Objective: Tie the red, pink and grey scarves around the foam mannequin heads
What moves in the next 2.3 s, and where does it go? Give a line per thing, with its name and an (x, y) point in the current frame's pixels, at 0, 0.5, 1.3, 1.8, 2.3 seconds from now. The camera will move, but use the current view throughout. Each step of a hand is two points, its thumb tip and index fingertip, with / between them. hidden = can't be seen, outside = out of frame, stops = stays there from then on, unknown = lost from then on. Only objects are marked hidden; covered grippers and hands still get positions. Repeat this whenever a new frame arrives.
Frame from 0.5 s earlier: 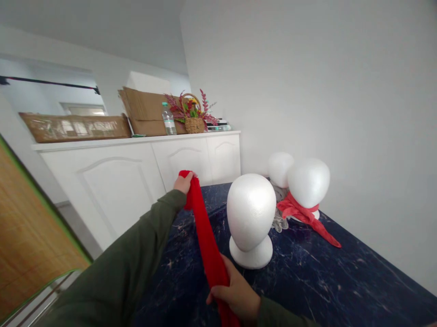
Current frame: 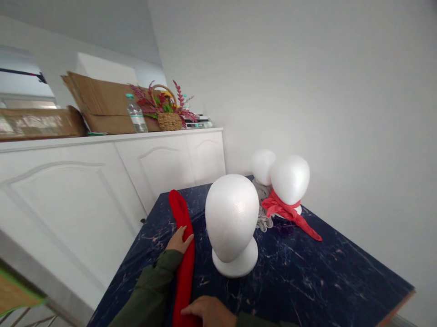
white foam mannequin head: (232, 223) (232, 221) (173, 206) (147, 199) (146, 199)
left hand: (192, 237)/(188, 228) (220, 256)/(214, 232) unknown
right hand: outside/(179, 314) (222, 295)/(224, 308) (221, 298)/(221, 301) (223, 298)/(222, 300) (266, 227)/(267, 220)

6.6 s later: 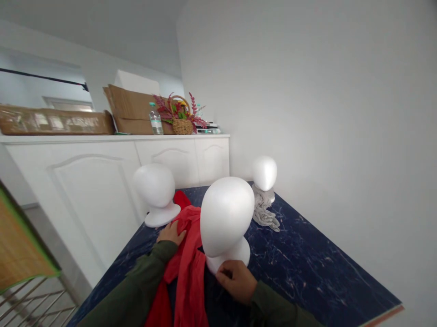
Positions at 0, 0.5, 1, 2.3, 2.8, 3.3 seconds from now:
pink scarf: (190, 254) (189, 252) (186, 245) (183, 269) (182, 283) (188, 255)
right hand: (218, 278)/(216, 283) (199, 325)/(198, 315) (208, 302)/(206, 297) (203, 261)/(200, 252) (193, 269)/(183, 264) (194, 302)/(188, 281)

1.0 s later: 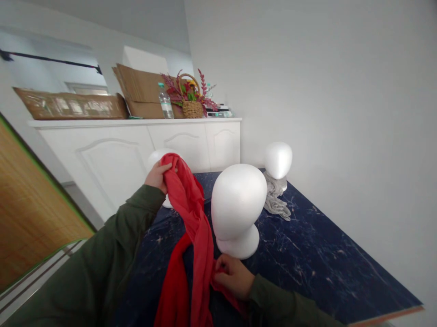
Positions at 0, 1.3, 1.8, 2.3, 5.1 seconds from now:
pink scarf: (198, 227) (196, 245) (197, 257) (201, 235) (201, 219)
right hand: (218, 278)/(217, 273) (214, 243)/(211, 234) (205, 250)/(195, 244) (206, 278)/(200, 259) (218, 252)/(217, 242)

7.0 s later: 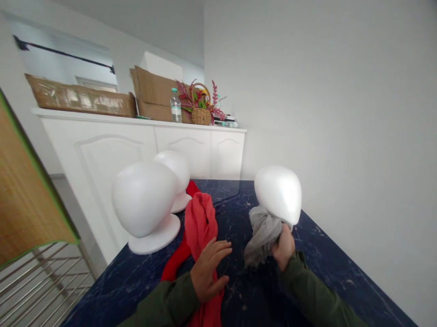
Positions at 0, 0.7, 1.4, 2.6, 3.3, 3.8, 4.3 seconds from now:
grey scarf: hidden (234, 283) (240, 281) (251, 279) (334, 221) (267, 250) (210, 276)
white foam mannequin head: hidden (228, 218) (277, 228) stops
left hand: (227, 277)/(231, 252) (230, 275)/(243, 264) (228, 268)/(237, 254) (223, 249)/(228, 245) unknown

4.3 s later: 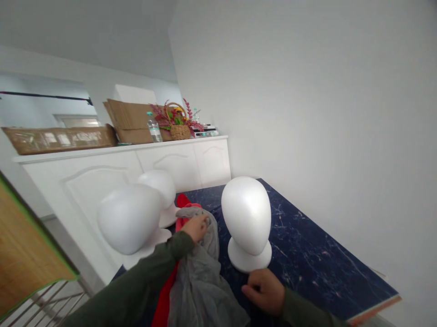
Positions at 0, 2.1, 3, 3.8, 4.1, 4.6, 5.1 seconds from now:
grey scarf: (203, 277) (199, 244) stops
left hand: (206, 227)/(210, 218) (250, 245)/(250, 242) (242, 240)/(241, 249) stops
right hand: (244, 288)/(250, 297) (241, 236)/(244, 229) (228, 249)/(224, 248) stops

